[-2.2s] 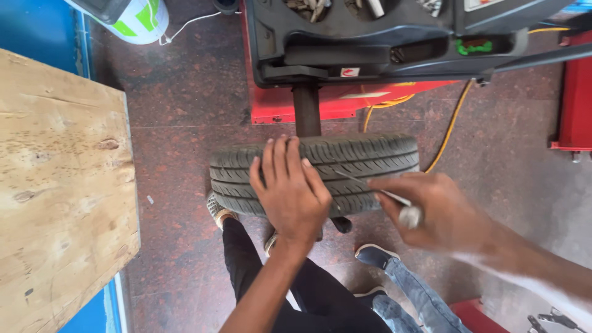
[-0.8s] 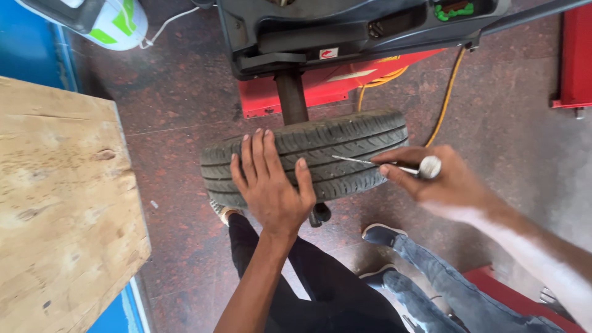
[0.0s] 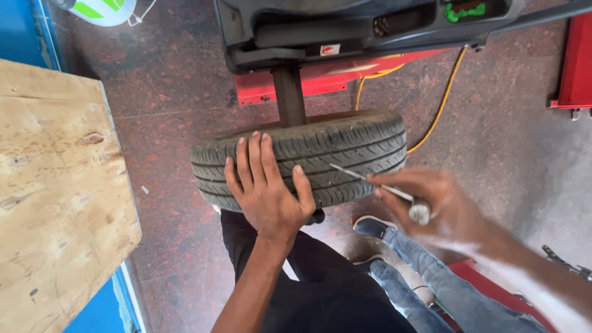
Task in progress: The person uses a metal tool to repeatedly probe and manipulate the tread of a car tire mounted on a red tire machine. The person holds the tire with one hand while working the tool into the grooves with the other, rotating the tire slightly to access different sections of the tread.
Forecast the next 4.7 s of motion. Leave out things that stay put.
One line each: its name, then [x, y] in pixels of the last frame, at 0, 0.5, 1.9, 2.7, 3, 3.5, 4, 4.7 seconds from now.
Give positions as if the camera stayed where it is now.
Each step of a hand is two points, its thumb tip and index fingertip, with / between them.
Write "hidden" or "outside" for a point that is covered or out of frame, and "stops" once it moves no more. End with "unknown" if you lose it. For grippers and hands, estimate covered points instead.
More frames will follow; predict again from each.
black car tire: [301, 162] [306, 177] [311, 170] [291, 188] [295, 186] [304, 184] [302, 182] [287, 183]
metal T-handle pick tool: [385, 188] [363, 197] [340, 208] [363, 216] [372, 208] [360, 205] [376, 211] [369, 201]
left hand: [297, 168]/[264, 137] [301, 176]/[267, 150] [246, 172]/[217, 144] [284, 181]/[248, 155] [284, 181]/[253, 156] [279, 183]/[254, 157] [291, 167]/[260, 142] [282, 175]/[255, 152]
right hand: [379, 200]/[365, 184] [368, 207]/[357, 195] [343, 217]/[338, 203] [359, 222]/[356, 206] [368, 227]/[358, 208] [367, 215]/[351, 201] [365, 217]/[361, 207] [377, 210]/[365, 196]

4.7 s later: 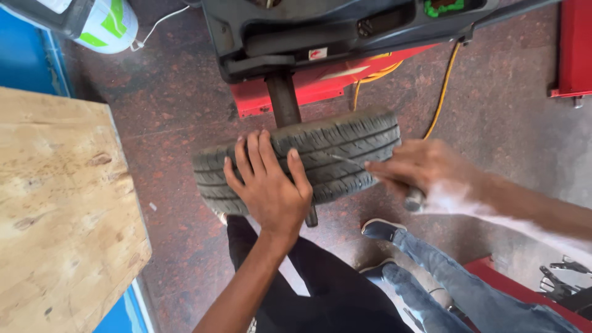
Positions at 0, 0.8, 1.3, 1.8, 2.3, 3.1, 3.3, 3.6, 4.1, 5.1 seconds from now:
black car tire: [298, 161] [297, 178] [298, 175] [284, 166] [281, 159] [273, 155] [268, 156] [263, 154] [288, 154] [301, 153]
metal T-handle pick tool: [377, 173] [385, 186] [390, 178] [319, 189] [349, 172] [326, 174] [332, 170] [330, 166] [306, 172] [396, 143]
left hand: [293, 152]/[265, 133] [284, 159]/[248, 139] [301, 159]/[274, 142] [238, 167]/[220, 147] [252, 153]/[226, 131] [246, 151]/[221, 126] [252, 151]/[222, 126] [257, 152]/[227, 129] [248, 157]/[224, 129] [335, 190]/[239, 172]
right hand: [386, 181]/[373, 169] [384, 195]/[380, 181] [396, 185]/[380, 174] [325, 198]/[322, 183] [345, 185]/[340, 170] [343, 199]/[329, 178] [333, 187]/[324, 172] [340, 175]/[325, 162] [303, 188]/[300, 170] [391, 158]/[379, 142]

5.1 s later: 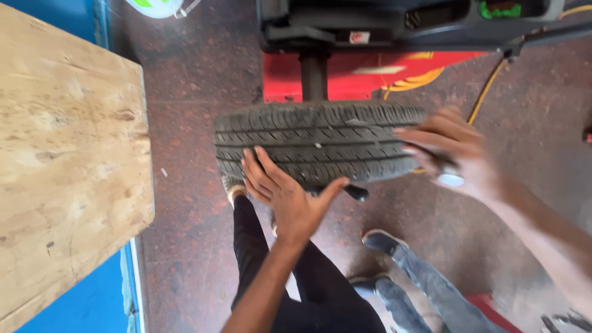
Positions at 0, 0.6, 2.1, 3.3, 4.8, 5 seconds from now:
black car tire: [319, 143] [291, 149] [313, 141] [312, 136] [313, 150] [313, 157]
metal T-handle pick tool: [411, 144] [369, 113] [421, 150] [388, 139] [385, 167] [380, 177]
left hand: [345, 183]/[257, 152] [294, 148]/[254, 133] [257, 153]/[234, 138] [280, 153]/[246, 134] [300, 135]/[275, 104] [299, 136]/[280, 116]
right hand: [404, 158]/[397, 140] [359, 121]/[354, 114] [417, 162]/[411, 147] [395, 154]/[376, 137] [386, 181]/[378, 165] [384, 181]/[379, 172]

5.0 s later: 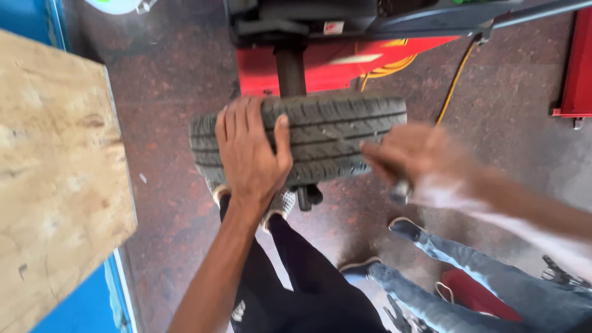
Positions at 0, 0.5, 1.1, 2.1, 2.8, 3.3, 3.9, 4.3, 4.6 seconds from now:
black car tire: [299, 141] [303, 133] [307, 136] [345, 127] [314, 127] [312, 127] [328, 125] [326, 126] [333, 129]
metal T-handle pick tool: [372, 155] [367, 154] [349, 150] [343, 152] [363, 117] [387, 111] [351, 207] [352, 195] [369, 175]
left hand: [282, 119]/[260, 98] [273, 118]/[255, 92] [271, 115]/[267, 95] [361, 109]/[334, 98] [365, 83]/[328, 99] [376, 73]/[358, 74] [325, 107]/[319, 92] [341, 104]/[323, 95] [340, 104]/[322, 93]
right hand: [376, 160]/[371, 150] [368, 165]/[366, 149] [353, 159]/[345, 144] [323, 162]/[357, 149] [355, 117]/[368, 120] [370, 117]/[378, 121] [346, 199]/[350, 199] [347, 189]/[345, 189] [370, 174]/[364, 174]

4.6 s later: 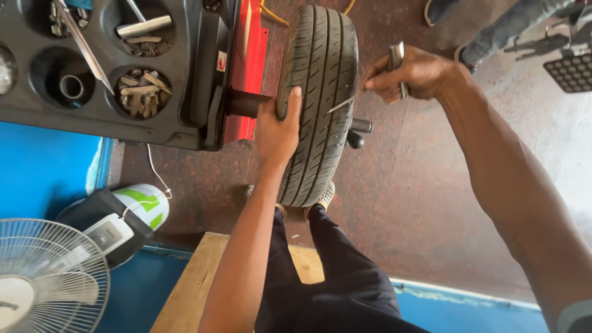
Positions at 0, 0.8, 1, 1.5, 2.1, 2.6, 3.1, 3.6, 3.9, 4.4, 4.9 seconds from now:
metal T-handle pick tool: [372, 87] [371, 87] [370, 97] [383, 109] [387, 109] [381, 117] [374, 113] [388, 132] [393, 123] [381, 107] [367, 99]
left hand: [297, 95]/[284, 102] [299, 95]/[286, 101] [298, 94]/[281, 98] [301, 89]/[288, 102] [301, 89]/[287, 102] [304, 91]/[288, 102] [300, 92]/[285, 103] [295, 97]/[285, 106] [292, 110]/[286, 106] [297, 97]/[281, 99] [300, 96]/[283, 97]
right hand: [371, 86]/[370, 90] [365, 92]/[369, 93] [371, 104]/[368, 97] [379, 112]/[377, 112] [384, 112]/[379, 114] [376, 123]/[374, 120] [372, 116]/[376, 119] [375, 131]/[372, 122] [389, 125]/[388, 117] [373, 110]/[374, 111] [358, 103]/[359, 106]

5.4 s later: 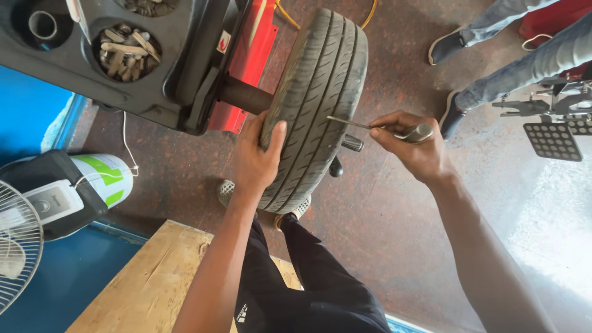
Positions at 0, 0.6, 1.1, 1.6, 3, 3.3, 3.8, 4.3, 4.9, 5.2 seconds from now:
black car tire: [313, 111] [312, 106] [313, 107] [308, 107] [285, 103] [289, 92] [284, 106] [292, 91] [295, 86] [296, 87]
metal T-handle pick tool: [383, 130] [376, 124] [361, 125] [386, 107] [321, 83] [317, 104] [337, 55] [311, 140] [354, 123] [353, 114]
left hand: [283, 124]/[271, 112] [289, 90]/[273, 87] [285, 113]/[275, 105] [273, 130]/[261, 114] [275, 79]/[267, 97] [272, 96]/[263, 92] [255, 136]/[248, 113] [293, 80]/[272, 81] [285, 111]/[263, 89] [281, 112]/[263, 90]
right hand: [374, 134]/[372, 127] [366, 124]/[365, 120] [358, 129]/[359, 129] [376, 111]/[376, 104] [320, 77]/[333, 71] [315, 108]/[324, 103] [338, 39]/[348, 30] [308, 137]/[317, 131] [349, 121]/[349, 117] [348, 114]/[346, 114]

